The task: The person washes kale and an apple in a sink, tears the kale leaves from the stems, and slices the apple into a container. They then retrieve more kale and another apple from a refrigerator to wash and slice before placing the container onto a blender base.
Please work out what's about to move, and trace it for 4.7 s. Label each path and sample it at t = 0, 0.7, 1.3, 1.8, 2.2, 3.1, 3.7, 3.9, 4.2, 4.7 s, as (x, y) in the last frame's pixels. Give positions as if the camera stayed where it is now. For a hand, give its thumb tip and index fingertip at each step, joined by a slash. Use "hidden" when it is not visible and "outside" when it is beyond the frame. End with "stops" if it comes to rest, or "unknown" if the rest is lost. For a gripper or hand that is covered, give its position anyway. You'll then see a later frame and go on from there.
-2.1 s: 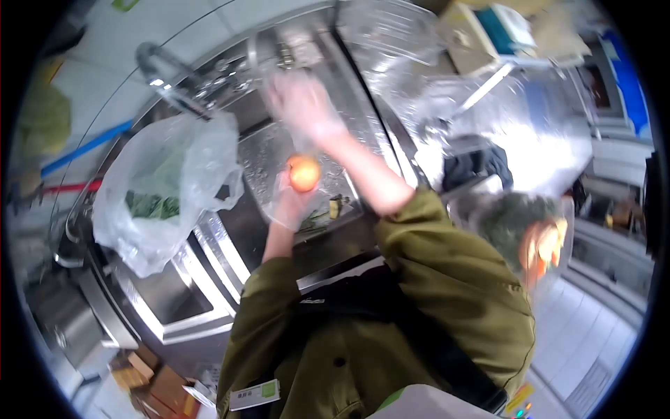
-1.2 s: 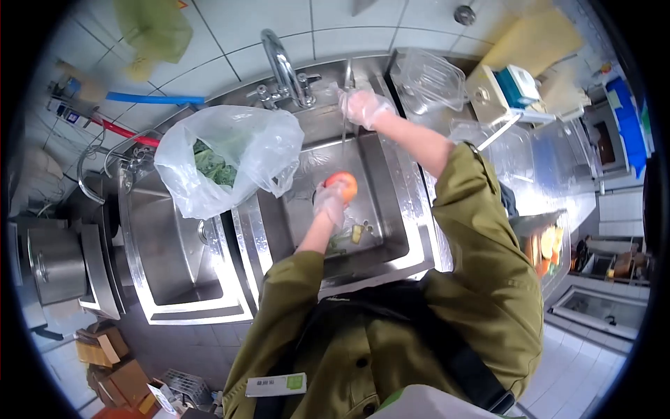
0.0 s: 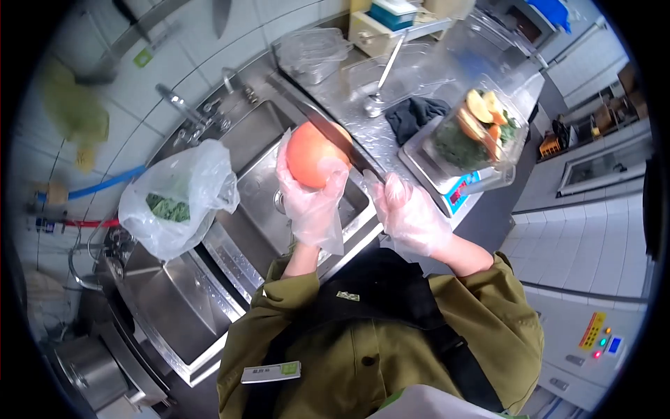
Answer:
red apple: (318, 154) (535, 120) (514, 116) (505, 112) (500, 117) (516, 103) (516, 121) (524, 119) (519, 116) (511, 121)
kitchen knife: (340, 141) (524, 111) (500, 110) (501, 111) (500, 111) (525, 79) (510, 105) (510, 106) (510, 93) (500, 105)
left hand: (347, 170)/(290, 138) (545, 154)/(524, 95) (529, 141)/(500, 99) (519, 137)/(494, 96) (516, 141)/(496, 103) (536, 125)/(500, 87) (531, 138)/(507, 103) (541, 135)/(511, 100) (532, 129)/(509, 103) (525, 139)/(501, 104)
right hand: (377, 192)/(388, 193) (535, 166)/(536, 158) (524, 165)/(518, 147) (524, 155)/(521, 140) (523, 148)/(520, 131) (550, 122)/(542, 113) (532, 157)/(529, 143) (535, 155)/(531, 143) (531, 150)/(529, 133) (526, 152)/(525, 146)

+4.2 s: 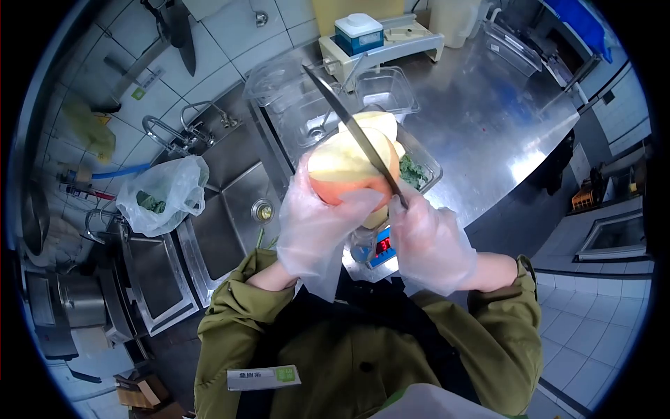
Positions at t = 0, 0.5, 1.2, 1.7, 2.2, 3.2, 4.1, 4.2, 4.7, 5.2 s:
red apple: (351, 171) (340, 178) (329, 173) (314, 165) (316, 170) (335, 168) (294, 161) (293, 158) (311, 164) (323, 164)
kitchen knife: (358, 134) (343, 153) (381, 135) (373, 127) (363, 147) (346, 153) (358, 134) (358, 143) (364, 149) (337, 150)
left hand: (365, 192)/(348, 149) (370, 204)/(332, 153) (314, 175)/(329, 147) (311, 176)/(309, 150) (359, 196)/(279, 156) (363, 199)/(344, 140) (283, 170)/(289, 130) (302, 180)/(282, 129) (369, 198)/(289, 134) (366, 186)/(310, 131)
right hand: (396, 220)/(397, 194) (387, 222)/(390, 213) (409, 189)/(418, 214) (394, 220)/(386, 203) (372, 235)/(372, 213) (387, 220)/(385, 209) (395, 215)/(397, 202) (387, 231)/(383, 201) (378, 236)/(379, 201) (378, 225)/(377, 190)

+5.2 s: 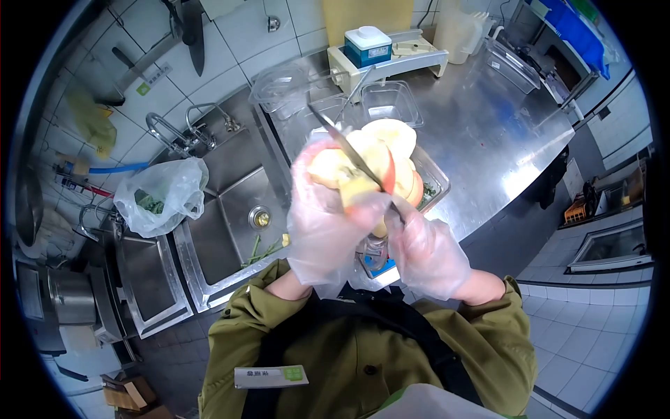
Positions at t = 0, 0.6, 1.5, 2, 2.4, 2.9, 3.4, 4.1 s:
red apple: (349, 173) (348, 185) (311, 188) (312, 201) (334, 213) (330, 202) (312, 192) (330, 196)
kitchen knife: (357, 160) (344, 165) (367, 180) (342, 180) (345, 179) (344, 172) (366, 167) (336, 191)
left hand: (390, 197)/(335, 140) (372, 195)/(342, 157) (279, 158)/(331, 168) (266, 191)/(335, 164) (313, 206)/(359, 170) (331, 200)/(361, 175) (293, 153)/(353, 186) (318, 194)/(331, 170)
right hand: (393, 234)/(395, 201) (394, 228)/(393, 213) (406, 229)/(417, 240) (401, 263)/(397, 245) (402, 248)/(388, 228) (393, 238)/(389, 226) (407, 217)/(423, 228) (389, 261)/(387, 240)

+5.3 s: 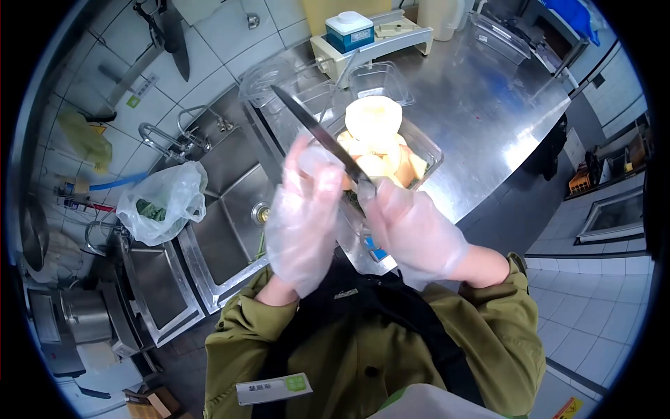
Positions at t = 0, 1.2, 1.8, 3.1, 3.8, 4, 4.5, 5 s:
red apple: (333, 176) (289, 195) (289, 195) (289, 195) (289, 195) (289, 195) (289, 195) hidden
kitchen knife: (326, 138) (213, 179) (186, 162) (158, 71) hidden hidden hidden hidden
plastic bag of kale: (160, 203) (160, 203) (160, 203) (160, 203) (160, 205) (133, 215) (147, 298) (508, 320)
left hand: (326, 174)/(321, 153) (197, 204)/(202, 203) (171, 184)/(174, 184) (101, 254)/(102, 245) (151, 226)/(142, 219) (115, 223)/(115, 217) (90, 308)/(84, 290) (514, 353)/(523, 338)
right hand: (371, 207)/(373, 199) (217, 171)/(221, 171) (183, 162)/(186, 168) (130, 58)/(134, 48) (193, 135)/(199, 133) (203, 157)/(211, 159) (281, 300)/(284, 273) (487, 350)/(515, 323)

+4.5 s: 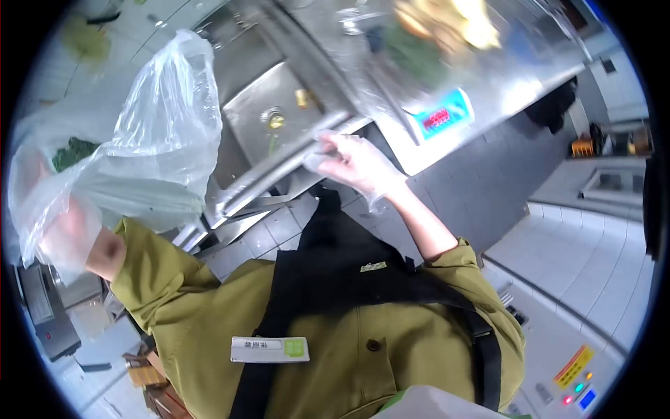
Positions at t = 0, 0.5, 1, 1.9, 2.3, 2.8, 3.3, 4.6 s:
plastic bag of kale: (131, 157) (559, 219) (584, 188) (608, 106) (614, 104) (613, 86) (619, 95) hidden
left hand: (44, 187)/(42, 156) (577, 243)/(580, 230) (603, 195)/(605, 191) (621, 123)/(622, 123) (623, 105)/(623, 105) unknown
right hand: (323, 170)/(324, 139) (537, 254)/(559, 228) (598, 198)/(598, 195) (614, 117)/(617, 117) (618, 102)/(618, 104) (620, 91)/(619, 91) (624, 98)/(623, 97) unknown

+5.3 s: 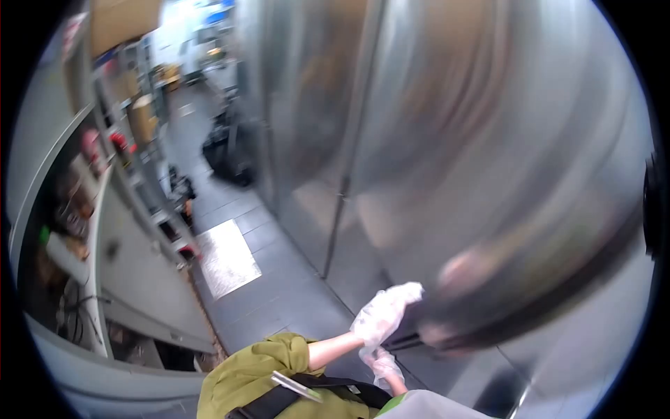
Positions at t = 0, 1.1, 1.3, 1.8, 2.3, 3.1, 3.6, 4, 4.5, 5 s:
clear blender jar: hidden (216, 58) (216, 58) (216, 58) (216, 58) (216, 58) (213, 54) (204, 54) (190, 55) (180, 58)
left hand: (398, 305)/(407, 294) (177, 105)/(181, 103) (186, 96)/(186, 98) (190, 83)/(191, 84) (170, 69)/(173, 70) (195, 57)/(196, 59) (199, 52)/(200, 53) (201, 50)/(202, 48) (191, 53)/(192, 51) (181, 55)/(182, 55)
right hand: (367, 358)/(378, 346) (193, 102)/(193, 107) (193, 87)/(189, 92) (190, 79)/(188, 79) (181, 72)/(181, 75) (208, 57)/(210, 58) (208, 56)/(209, 55) (202, 55)/(203, 54) (193, 55)/(194, 55) (184, 57)/(184, 57)

